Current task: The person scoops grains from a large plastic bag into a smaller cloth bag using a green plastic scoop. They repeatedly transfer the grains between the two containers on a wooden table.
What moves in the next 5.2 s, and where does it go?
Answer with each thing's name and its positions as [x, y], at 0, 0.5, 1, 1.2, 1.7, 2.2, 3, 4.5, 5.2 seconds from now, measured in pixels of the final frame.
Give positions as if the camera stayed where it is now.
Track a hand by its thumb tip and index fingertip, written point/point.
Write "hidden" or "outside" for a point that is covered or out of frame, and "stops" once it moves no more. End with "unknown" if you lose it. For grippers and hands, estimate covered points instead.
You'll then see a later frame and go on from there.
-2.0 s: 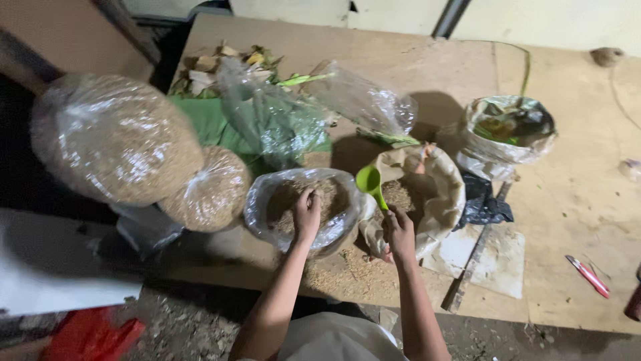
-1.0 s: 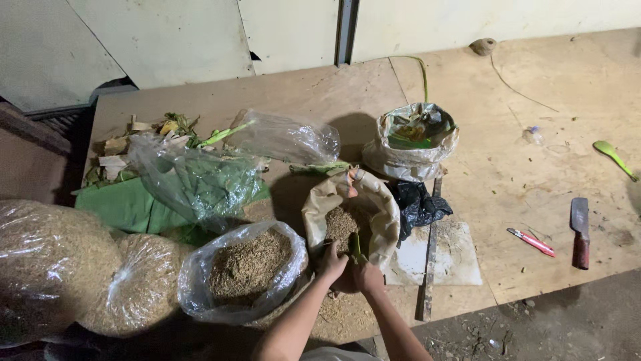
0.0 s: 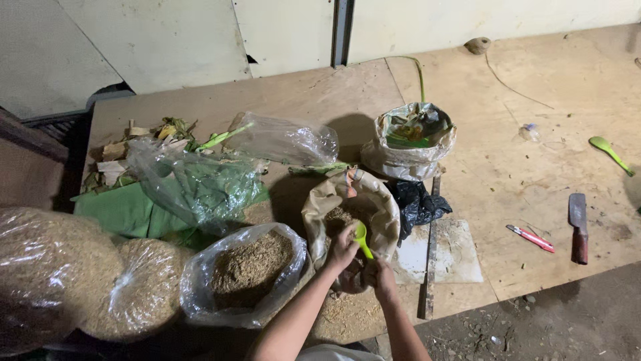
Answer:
green plastic scoop: [362, 239] [319, 221] [259, 245] [253, 247] [331, 217] [362, 245] [358, 245] [245, 248] [319, 218]
left hand: [360, 238]/[358, 221] [282, 229]/[288, 223] [211, 252]/[215, 248] [207, 258]/[211, 252] [297, 229]/[298, 232] [349, 237]/[333, 228] [358, 247]/[350, 230] [202, 255]/[208, 252] [273, 234]/[278, 233]
right hand: [376, 258]/[368, 247] [341, 245]/[330, 232] [288, 264]/[278, 251] [282, 266]/[272, 251] [344, 246]/[345, 234] [365, 265]/[366, 258] [372, 260]/[365, 252] [276, 263]/[269, 252] [337, 240]/[333, 239]

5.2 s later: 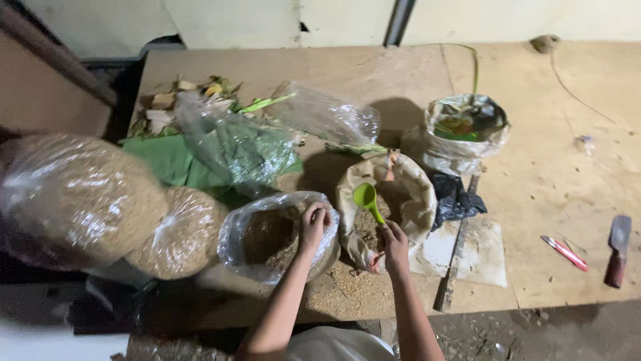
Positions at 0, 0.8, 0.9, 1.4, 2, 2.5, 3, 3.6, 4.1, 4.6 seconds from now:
green plastic scoop: [369, 201] [395, 234] [393, 236] [391, 235] [388, 234] [394, 234] [394, 211] [322, 211] [328, 200] [399, 223]
left hand: [324, 208]/[328, 208] [381, 236]/[370, 220] [382, 236]/[370, 221] [384, 243]/[376, 224] [383, 243]/[376, 221] [387, 243]/[390, 225] [371, 222]/[376, 213] [276, 218]/[283, 211] [290, 217]/[297, 214] [374, 232]/[376, 218]
right hand: [384, 225]/[378, 223] [395, 248]/[395, 245] [394, 246]/[393, 244] [397, 246]/[395, 239] [392, 247]/[393, 239] [401, 246]/[399, 237] [402, 232]/[400, 220] [336, 233]/[333, 218] [344, 233]/[343, 218] [402, 252]/[404, 234]

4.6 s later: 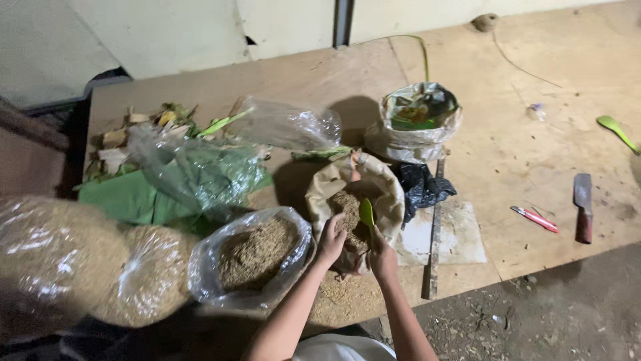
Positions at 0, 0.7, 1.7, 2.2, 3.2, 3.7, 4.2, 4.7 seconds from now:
green plastic scoop: [368, 216] [373, 227] [365, 230] [361, 224] [259, 238] [279, 232] [358, 224] [367, 235]
left hand: [346, 229]/[345, 215] [353, 257]/[347, 229] [356, 256]/[350, 233] [355, 249]/[350, 225] [232, 252]/[234, 242] [255, 243]/[258, 236] [339, 238]/[345, 237] [357, 249]/[353, 230]
right hand: [375, 244]/[374, 226] [379, 246]/[379, 245] [374, 239]/[371, 233] [376, 242]/[371, 234] [287, 255]/[281, 247] [301, 259]/[300, 244] [367, 252]/[369, 244] [373, 263]/[377, 243]

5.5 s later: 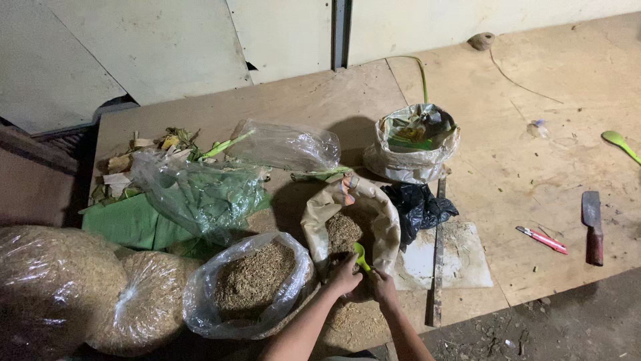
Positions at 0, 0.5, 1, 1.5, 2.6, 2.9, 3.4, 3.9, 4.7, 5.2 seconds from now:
green plastic scoop: [361, 258] [353, 240] [286, 242] [246, 261] [360, 237] [358, 241] [351, 251] [351, 253] [354, 258] [356, 251]
left hand: [362, 272]/[357, 246] [339, 257]/[343, 247] [242, 272]/[245, 267] [217, 288]/[221, 284] [339, 250]/[340, 250] [346, 256]/[336, 239] [351, 259]/[340, 239] [354, 263]/[350, 242] [351, 261]/[342, 244] [353, 258]/[348, 238]
right hand: [371, 268]/[365, 265] [368, 259]/[363, 252] [309, 261]/[302, 257] [277, 286]/[266, 271] [368, 259]/[367, 249] [366, 260]/[364, 251] [358, 261]/[355, 256] [359, 264]/[351, 261] [362, 265]/[357, 264] [368, 266]/[361, 265]

